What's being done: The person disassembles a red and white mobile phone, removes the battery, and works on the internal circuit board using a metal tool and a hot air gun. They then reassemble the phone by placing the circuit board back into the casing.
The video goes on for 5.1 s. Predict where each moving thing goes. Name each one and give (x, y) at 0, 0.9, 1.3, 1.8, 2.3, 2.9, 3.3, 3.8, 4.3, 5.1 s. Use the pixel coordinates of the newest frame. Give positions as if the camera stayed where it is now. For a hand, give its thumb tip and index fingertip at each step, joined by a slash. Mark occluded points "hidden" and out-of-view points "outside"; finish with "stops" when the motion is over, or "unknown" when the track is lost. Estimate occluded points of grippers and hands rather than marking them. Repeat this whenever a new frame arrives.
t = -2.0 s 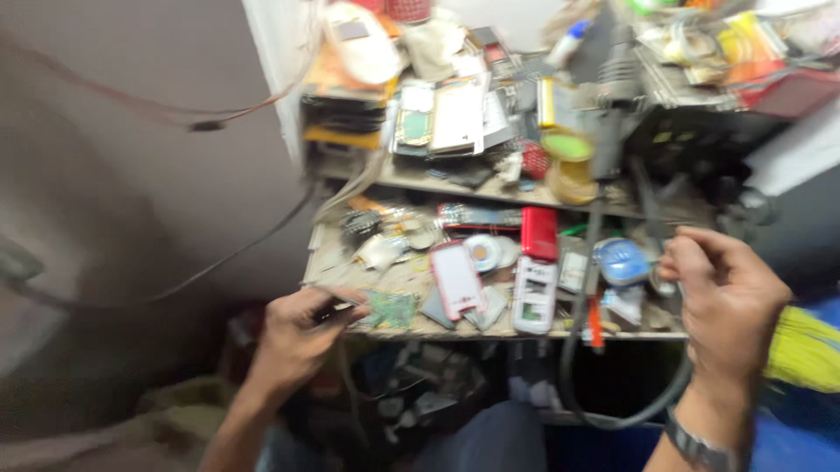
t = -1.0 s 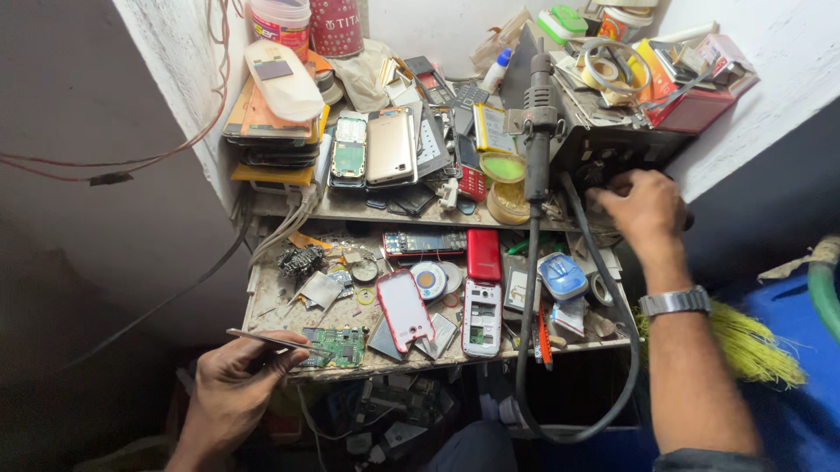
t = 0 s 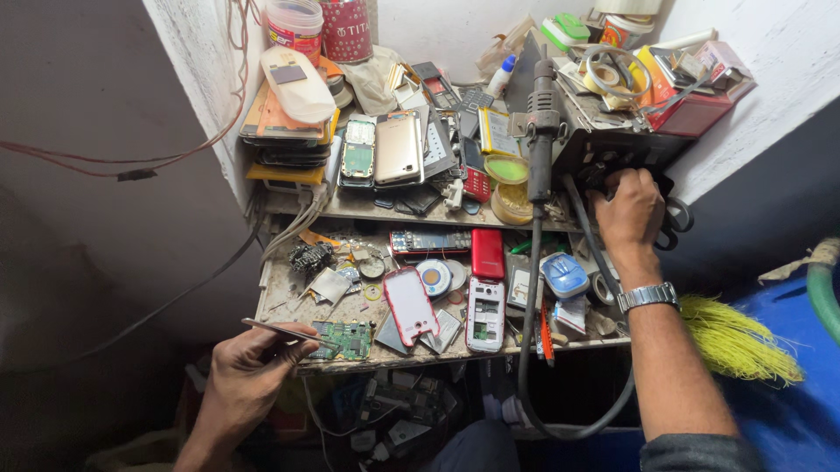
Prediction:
hot air gun: (541, 131) (543, 129) (544, 126) (573, 88) (613, 178) (437, 281) (407, 281) stops
right hand: (592, 194)/(611, 183) (535, 163)/(566, 161) (566, 178)/(526, 171) (587, 143)/(557, 132) (677, 296)/(645, 276) (426, 258)/(436, 267) (379, 259)/(398, 268) (376, 258)/(397, 263) (372, 259)/(392, 264) (370, 257)/(392, 263)

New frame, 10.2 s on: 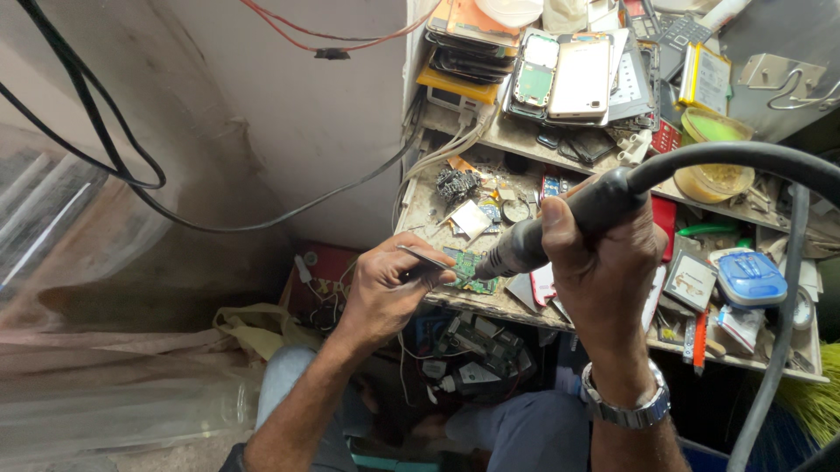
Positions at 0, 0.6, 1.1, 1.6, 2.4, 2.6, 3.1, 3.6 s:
hot air gun: (558, 229) (557, 228) (558, 229) (557, 229) (614, 218) (700, 200) (808, 112) outside
right hand: (551, 201)/(572, 208) (548, 200)/(570, 202) (549, 199)/(572, 204) (550, 198)/(570, 203) (642, 184)/(644, 198) (824, 217)/(773, 205) outside/(814, 160) outside/(819, 105)

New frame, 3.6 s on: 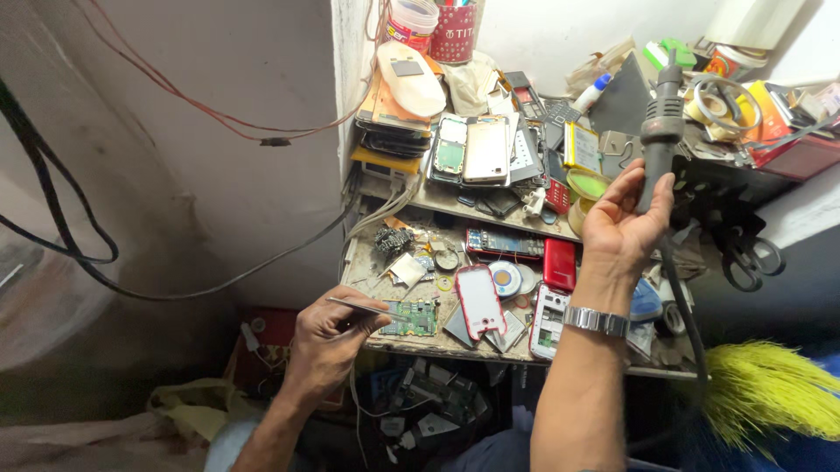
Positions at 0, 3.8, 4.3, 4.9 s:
metal tweezers: (365, 308) hidden hidden (333, 307)
left hand: (388, 321)/(389, 309) (286, 435)/(284, 411) (383, 328)/(382, 311) (364, 316)/(359, 312)

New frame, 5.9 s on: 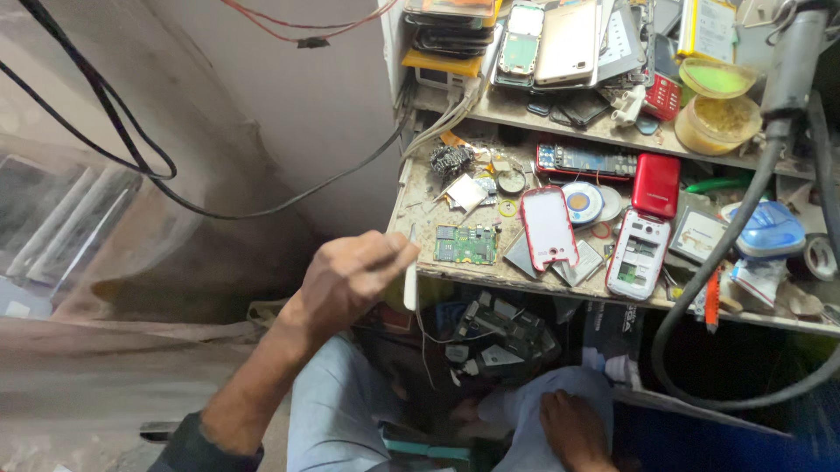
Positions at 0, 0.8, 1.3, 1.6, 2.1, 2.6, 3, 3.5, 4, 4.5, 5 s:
metal tweezers: (411, 269) (419, 287) (419, 291) (416, 290) (389, 263) (358, 216) (360, 217) (358, 216) (357, 217) (341, 212) (308, 257)
left hand: (396, 261)/(414, 244) (411, 282)/(411, 269) (406, 278)/(421, 264) (402, 282)/(420, 263) (397, 256)/(405, 241) (377, 229)/(380, 215) (381, 230)/(384, 216) (379, 229)/(381, 216) (377, 229)/(379, 218) (360, 222)/(364, 214) (332, 264)/(340, 255)
right hand: (532, 399)/(539, 394) (524, 388)/(530, 378) (526, 390)/(530, 382) (528, 390)/(531, 381) (526, 387)/(531, 384) (529, 389)/(534, 380) (530, 387)/(535, 382) (531, 389)/(536, 384) (446, 265)/(430, 243) (433, 245)/(412, 227) (477, 270)/(471, 252)

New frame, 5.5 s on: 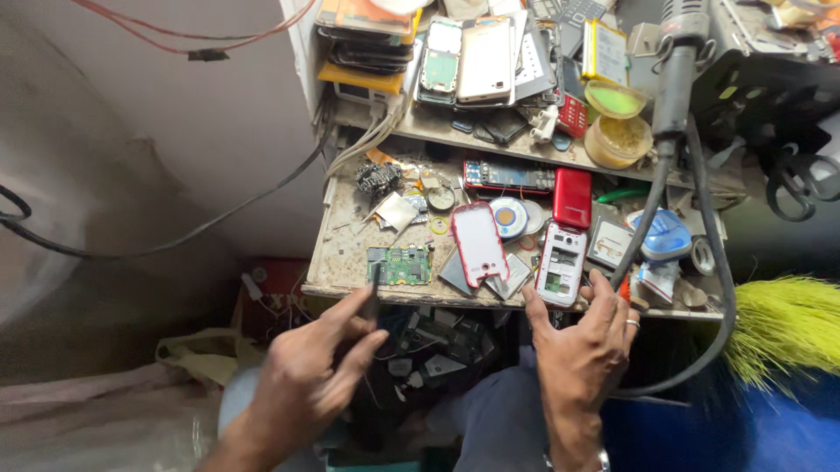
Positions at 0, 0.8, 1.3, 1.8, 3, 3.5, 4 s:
metal tweezers: (371, 299) (570, 258) hidden hidden hidden hidden hidden
red and white flip phone: (564, 245) (613, 254) (555, 282) (432, 344) (373, 429) (371, 442) (376, 445)
left hand: (376, 341)/(366, 286) (533, 256)/(534, 254) (524, 263)/(558, 252) (388, 326)/(434, 312) (349, 454)/(394, 388) (346, 468)/(393, 392) outside/(395, 404)
right hand: (529, 295)/(593, 277) (609, 301)/(653, 293) (551, 349)/(605, 328) (463, 416)/(471, 368) outside/(413, 426) outside outside

